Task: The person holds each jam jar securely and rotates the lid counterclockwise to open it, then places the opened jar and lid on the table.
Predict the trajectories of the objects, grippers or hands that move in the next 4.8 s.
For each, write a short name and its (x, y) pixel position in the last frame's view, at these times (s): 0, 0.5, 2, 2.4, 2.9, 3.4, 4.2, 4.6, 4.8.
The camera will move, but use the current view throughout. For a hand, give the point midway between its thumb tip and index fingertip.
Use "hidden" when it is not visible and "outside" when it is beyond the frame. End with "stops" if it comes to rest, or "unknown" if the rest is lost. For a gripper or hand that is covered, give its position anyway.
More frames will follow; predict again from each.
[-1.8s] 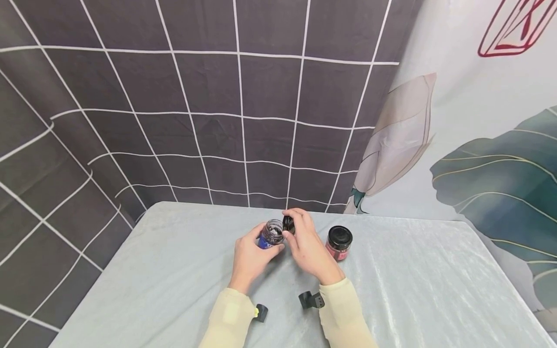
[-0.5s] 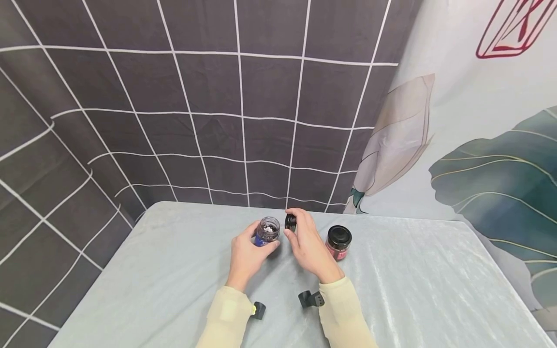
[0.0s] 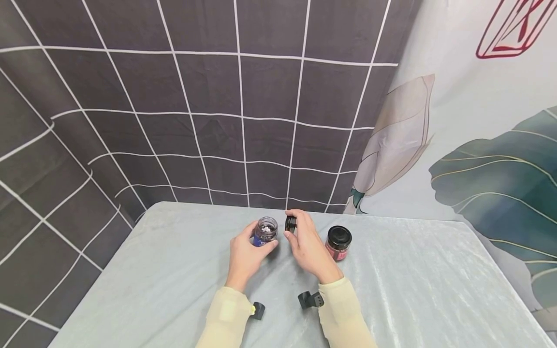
black lid with white lining of the blue-label jar: (291, 223) (290, 223) (289, 227) (288, 229) (288, 231) (286, 234) (284, 239) stops
right hand: (290, 222) (290, 222) (289, 225) (288, 228) (288, 230) (289, 232) (287, 237) stops

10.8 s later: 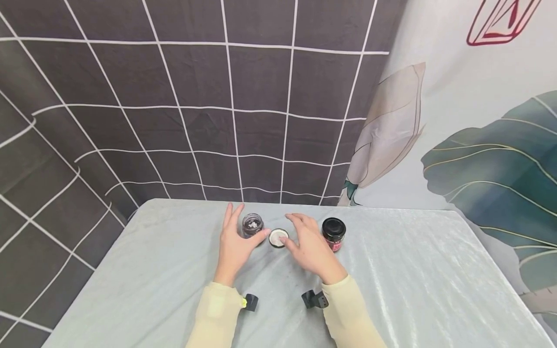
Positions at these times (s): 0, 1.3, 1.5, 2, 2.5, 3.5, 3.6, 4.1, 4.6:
left hand: (258, 217) (262, 216) (265, 216) (273, 219) (285, 221) (310, 230) (311, 230) (315, 232) (321, 233)
right hand: (287, 227) (308, 222) (312, 221) (318, 222) (326, 219) (332, 220) stops

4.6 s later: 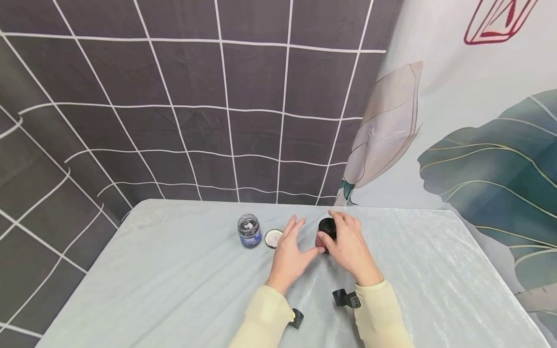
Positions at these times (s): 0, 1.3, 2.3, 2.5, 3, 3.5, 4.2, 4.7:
jam jar with red label: (322, 242) (322, 241) (321, 240) (321, 240) (321, 240) (318, 238) (314, 236) (312, 235)
left hand: (317, 234) (327, 234) (330, 236) (330, 236) (330, 236) (328, 235) (326, 233) (322, 232)
right hand: (330, 222) (329, 224) (328, 225) (328, 225) (327, 225) (324, 223) (320, 222) (317, 222)

